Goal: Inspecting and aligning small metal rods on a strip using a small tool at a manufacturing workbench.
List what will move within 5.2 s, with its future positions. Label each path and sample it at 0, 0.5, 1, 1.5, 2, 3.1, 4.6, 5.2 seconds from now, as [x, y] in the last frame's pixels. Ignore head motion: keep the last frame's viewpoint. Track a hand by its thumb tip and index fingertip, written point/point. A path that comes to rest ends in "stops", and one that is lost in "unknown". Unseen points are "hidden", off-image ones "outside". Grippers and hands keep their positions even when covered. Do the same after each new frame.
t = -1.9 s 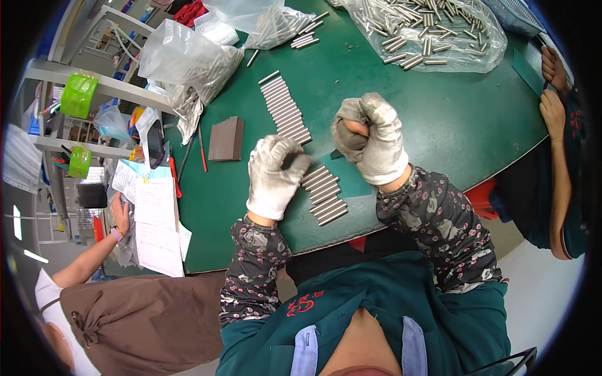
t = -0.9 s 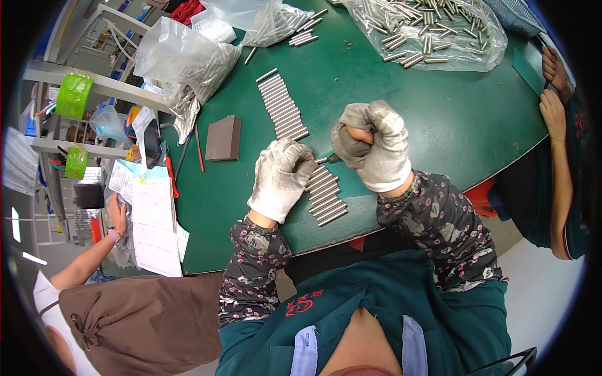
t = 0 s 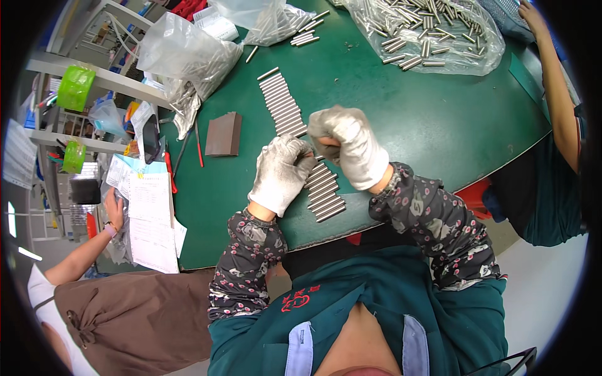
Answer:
small dark-tipped hand tool: [335, 152] [337, 152] [336, 152] [336, 152] [336, 152] hidden [327, 139] [327, 139]
small metal rod: hidden hidden hidden hidden hidden [297, 135] [314, 146] [316, 146]
left hand: [311, 161]/[308, 155] [307, 159]/[306, 153] [309, 159]/[307, 152] [311, 159]/[309, 154] [306, 157]/[306, 151] [311, 161]/[311, 154] [307, 151]/[306, 142] [311, 150]/[310, 140]
right hand: [333, 109]/[339, 144] [376, 94]/[366, 133] unknown

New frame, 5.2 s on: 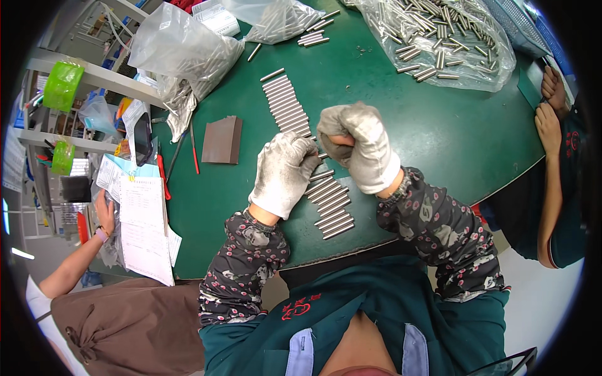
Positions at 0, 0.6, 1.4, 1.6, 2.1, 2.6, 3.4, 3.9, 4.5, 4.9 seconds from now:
small dark-tipped hand tool: [338, 156] [338, 156] [338, 155] [338, 155] [335, 154] [329, 155] [330, 145] [331, 154] [331, 156] [324, 166]
small metal rod: [320, 157] [315, 156] [317, 156] [317, 156] [318, 156] [314, 157] [313, 156] [313, 158] [314, 159] [310, 174]
left hand: [313, 160]/[314, 151] [310, 160]/[308, 152] [310, 160]/[308, 152] [310, 159]/[308, 153] [312, 161]/[311, 153] [309, 158]/[307, 151] [304, 158]/[304, 151] [305, 161]/[304, 154] [309, 164]/[307, 155] [291, 185]/[287, 170]
right hand: [342, 106]/[352, 144] [360, 92]/[354, 132] unknown

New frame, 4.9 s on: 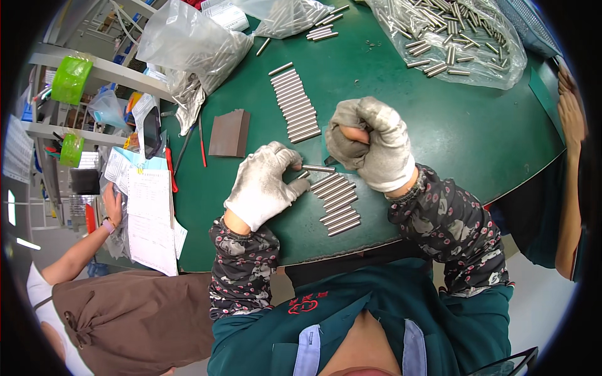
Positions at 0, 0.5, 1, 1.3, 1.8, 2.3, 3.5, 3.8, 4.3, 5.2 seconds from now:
small dark-tipped hand tool: [331, 160] [342, 150] [345, 150] [343, 148] stops
small metal rod: [306, 137] [306, 137] [311, 139] [320, 155] [322, 153] [324, 153] [322, 150] [322, 150] [320, 150] [320, 165]
left hand: [299, 179]/[295, 164] [315, 169]/[315, 161] [303, 143]/[302, 135] [313, 158]/[311, 150] [312, 156]/[312, 148] [317, 158]/[315, 150] [310, 153]/[310, 146] stops
right hand: [370, 95]/[365, 142] [386, 84]/[378, 128] [375, 84]/[357, 120] [380, 77]/[378, 121] [378, 84]/[377, 129] [370, 89]/[371, 135] [373, 84]/[368, 127] [375, 82]/[368, 127] [338, 97]/[344, 135] [370, 88]/[358, 130]

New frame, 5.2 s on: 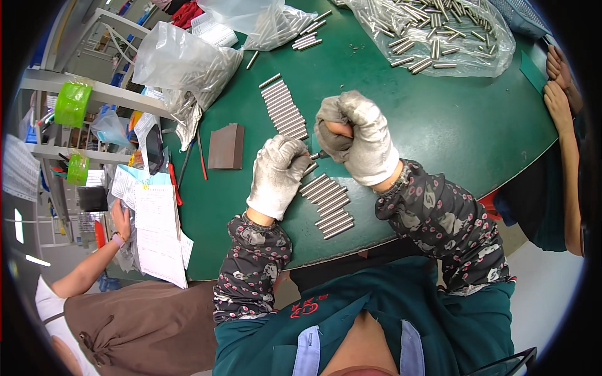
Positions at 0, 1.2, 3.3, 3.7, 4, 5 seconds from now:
small metal rod: hidden [295, 135] [313, 155] [313, 154] [311, 160] [309, 160]
small metal rod: hidden hidden [294, 130] [294, 130] [294, 130] [306, 145]
right hand: [348, 94]/[343, 135] [349, 92]/[348, 138] [350, 92]/[354, 138] [344, 87]/[347, 127] [352, 82]/[352, 129] [355, 89]/[355, 133]

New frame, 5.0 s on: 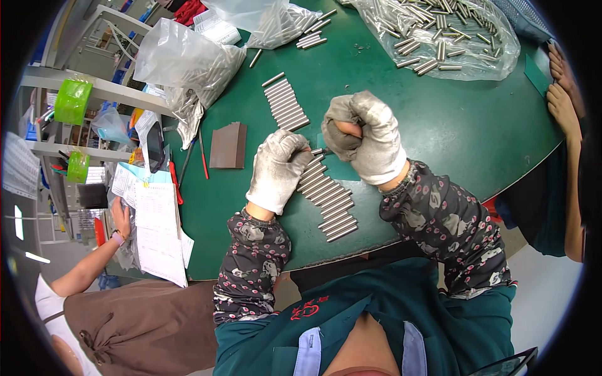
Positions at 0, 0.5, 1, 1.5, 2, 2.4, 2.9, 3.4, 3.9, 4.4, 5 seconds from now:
right hand: [360, 90]/[359, 135] [353, 93]/[354, 140] [357, 75]/[353, 117] [357, 81]/[357, 123] [356, 84]/[353, 127] [338, 88]/[344, 131] [321, 86]/[334, 124] [350, 77]/[352, 124] [349, 81]/[351, 128] [317, 89]/[335, 133] [360, 70]/[357, 115]

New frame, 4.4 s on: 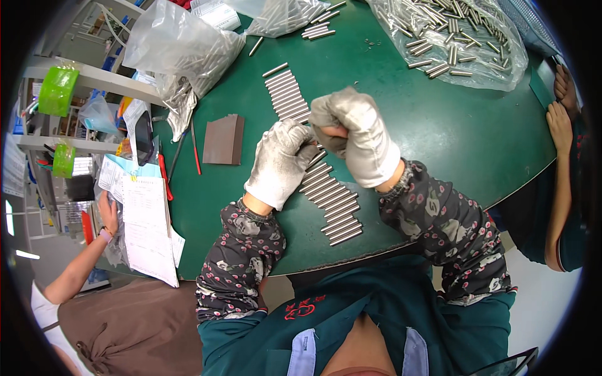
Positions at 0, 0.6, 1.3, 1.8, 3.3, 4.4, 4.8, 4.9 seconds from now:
small metal rod: hidden [301, 120] [301, 120] [303, 122] [317, 146] stops
small metal rod: hidden hidden hidden hidden [299, 117] [316, 144] stops
left hand: [312, 148]/[313, 140] [307, 147]/[308, 141] [309, 147]/[309, 140] [299, 131]/[295, 123] [303, 148]/[304, 140] [308, 146]/[307, 138] stops
right hand: [337, 86]/[348, 133] [379, 69]/[371, 115] [375, 77]/[367, 125] [368, 83]/[354, 125] [372, 75]/[364, 121] [378, 71]/[368, 119] [384, 71]/[371, 118] [387, 72]/[372, 121]

